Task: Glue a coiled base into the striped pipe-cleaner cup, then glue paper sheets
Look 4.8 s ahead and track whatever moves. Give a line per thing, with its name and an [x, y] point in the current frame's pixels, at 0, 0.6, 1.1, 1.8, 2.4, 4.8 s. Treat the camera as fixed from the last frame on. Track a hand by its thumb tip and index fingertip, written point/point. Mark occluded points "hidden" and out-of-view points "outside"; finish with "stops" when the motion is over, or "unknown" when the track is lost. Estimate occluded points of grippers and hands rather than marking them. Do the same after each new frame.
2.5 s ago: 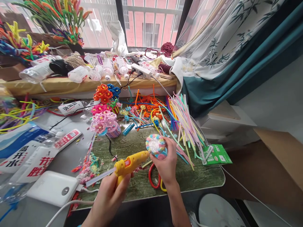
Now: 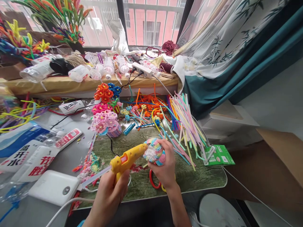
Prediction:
yellow hot glue gun: [127, 159] [122, 160] [124, 163] [127, 168] [134, 171] [133, 177]
left hand: [129, 171]/[129, 183] [126, 169]/[128, 177] unknown
right hand: [152, 159]/[157, 142] [154, 157]/[161, 142] [153, 157]/[161, 141] [155, 156]/[162, 141] [155, 155]/[163, 141] [146, 158]/[154, 142]

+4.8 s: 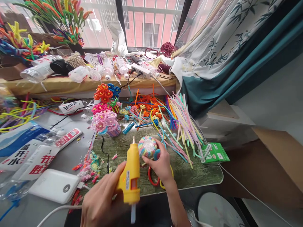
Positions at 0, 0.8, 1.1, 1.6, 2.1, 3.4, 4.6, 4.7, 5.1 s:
yellow hot glue gun: [132, 173] [126, 157] [120, 144] stops
striped pipe-cleaner cup: [149, 148] [141, 144] stops
blue and pink coiled base: hidden [161, 159] [155, 153] [145, 153] [146, 155] [142, 155] [142, 152] [142, 153] [142, 155]
left hand: [123, 183]/[124, 165] [120, 168]/[118, 157] [137, 159]/[137, 154] [140, 157]/[141, 157] [134, 158]/[140, 162] [138, 155]/[136, 162] [141, 150]/[137, 146] [143, 151]/[138, 148] [139, 148]/[140, 147]
right hand: [145, 156]/[152, 140] [160, 156]/[162, 153] [157, 150]/[158, 148] [151, 152]/[151, 150] [158, 149]/[157, 146] [148, 154]/[150, 160] [145, 151]/[147, 143] [143, 152]/[145, 147] [146, 149]/[145, 156]

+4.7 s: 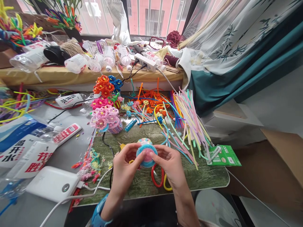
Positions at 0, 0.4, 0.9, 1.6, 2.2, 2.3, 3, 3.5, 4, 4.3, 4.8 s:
striped pipe-cleaner cup: [144, 141] [144, 141] [144, 141] [144, 141] [144, 141] [144, 141] [144, 141] [144, 141] [147, 154] [149, 153] [156, 151]
blue and pink coiled base: [147, 155] [147, 157] [147, 156] [146, 149] [147, 149] [147, 149] [144, 155] [144, 146] [147, 145] [147, 146] [141, 153]
left hand: [147, 153]/[142, 148] [144, 149]/[144, 148] [143, 149]/[143, 146] [150, 157]/[144, 147] [145, 154]/[141, 146] [147, 156]/[141, 146] [140, 152]/[138, 154] [139, 141]/[138, 144] [146, 155]/[151, 144] [145, 157]/[151, 143] [139, 169]/[139, 145]
right hand: [148, 154]/[150, 148] [151, 151]/[150, 157] [151, 151]/[152, 154] [151, 154]/[154, 157] [151, 154]/[156, 158] [151, 154]/[156, 157] [149, 156]/[151, 165] [146, 146]/[152, 157] [148, 158]/[151, 139] [147, 158]/[146, 142] [155, 163]/[158, 138]

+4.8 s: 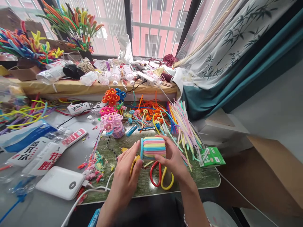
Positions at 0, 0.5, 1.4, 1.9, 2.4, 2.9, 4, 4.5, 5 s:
striped pipe-cleaner cup: [154, 147] [143, 163] [137, 174] [134, 172] [149, 157] [143, 153] [147, 142] [147, 143] [151, 148]
blue and pink coiled base: [142, 149] [132, 173] [128, 186] [124, 185] [148, 171] [144, 168] [147, 154] [146, 154] [144, 153]
left hand: [140, 161]/[140, 143] [115, 157]/[116, 134] [109, 174]/[108, 144] [105, 166]/[107, 138] [155, 182]/[127, 146] [154, 170]/[134, 136] [147, 156]/[141, 130] [144, 154]/[141, 130] [137, 144]/[138, 130]
right hand: [153, 156]/[156, 138] [147, 156]/[143, 146] [147, 178]/[135, 150] [138, 182]/[129, 152] [152, 150]/[140, 134] [153, 177]/[149, 135] [148, 154]/[154, 131] [150, 160]/[155, 134] [154, 141]/[151, 136]

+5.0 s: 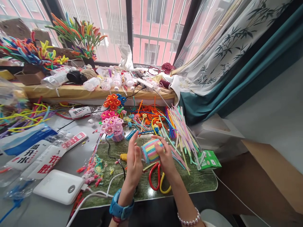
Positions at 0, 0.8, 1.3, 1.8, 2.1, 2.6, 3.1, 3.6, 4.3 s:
striped pipe-cleaner cup: [151, 150] [149, 159] [147, 154] [149, 159] [149, 163] [147, 163] [157, 150] [154, 146] [153, 146]
blue and pink coiled base: [144, 155] [140, 163] [139, 160] [141, 168] [140, 171] [139, 172] [156, 163] [154, 158] [153, 156]
left hand: [138, 146]/[139, 133] [130, 148]/[134, 130] [129, 147]/[135, 128] [127, 150]/[132, 134] [126, 150]/[132, 134] [123, 148]/[130, 133] [168, 165]/[150, 135] [162, 156]/[151, 132] [155, 154]/[150, 135]
right hand: [154, 144]/[151, 139] [152, 155]/[148, 149] [153, 151]/[146, 137] [156, 156]/[152, 153] [154, 160]/[149, 158] [153, 160]/[147, 157] [164, 146]/[151, 127] [161, 150]/[156, 134] [158, 147]/[153, 133]

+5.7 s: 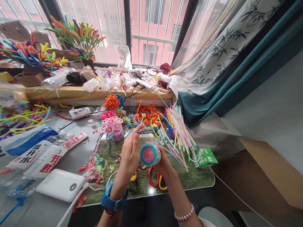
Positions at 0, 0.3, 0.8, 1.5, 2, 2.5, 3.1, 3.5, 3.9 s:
striped pipe-cleaner cup: [156, 153] [155, 153] [153, 152] [149, 150] [151, 138] [150, 139] [150, 141] [148, 143] [148, 143]
blue and pink coiled base: [149, 154] [147, 155] [145, 155] [142, 156] [150, 147] [151, 149] hidden hidden hidden
left hand: [137, 134]/[143, 126] [148, 141]/[149, 128] [144, 144]/[145, 127] [133, 139]/[137, 126] [154, 141]/[149, 131] [145, 140]/[148, 132] [151, 149]/[149, 132] [149, 150]/[150, 136] [149, 150]/[150, 136]
right hand: [155, 144]/[147, 147] [155, 144]/[150, 144] [153, 145]/[148, 142] [149, 142]/[146, 141] [158, 127]/[152, 122] [146, 150]/[149, 129] [149, 151]/[149, 132] [148, 151]/[145, 136] [148, 151]/[145, 136]

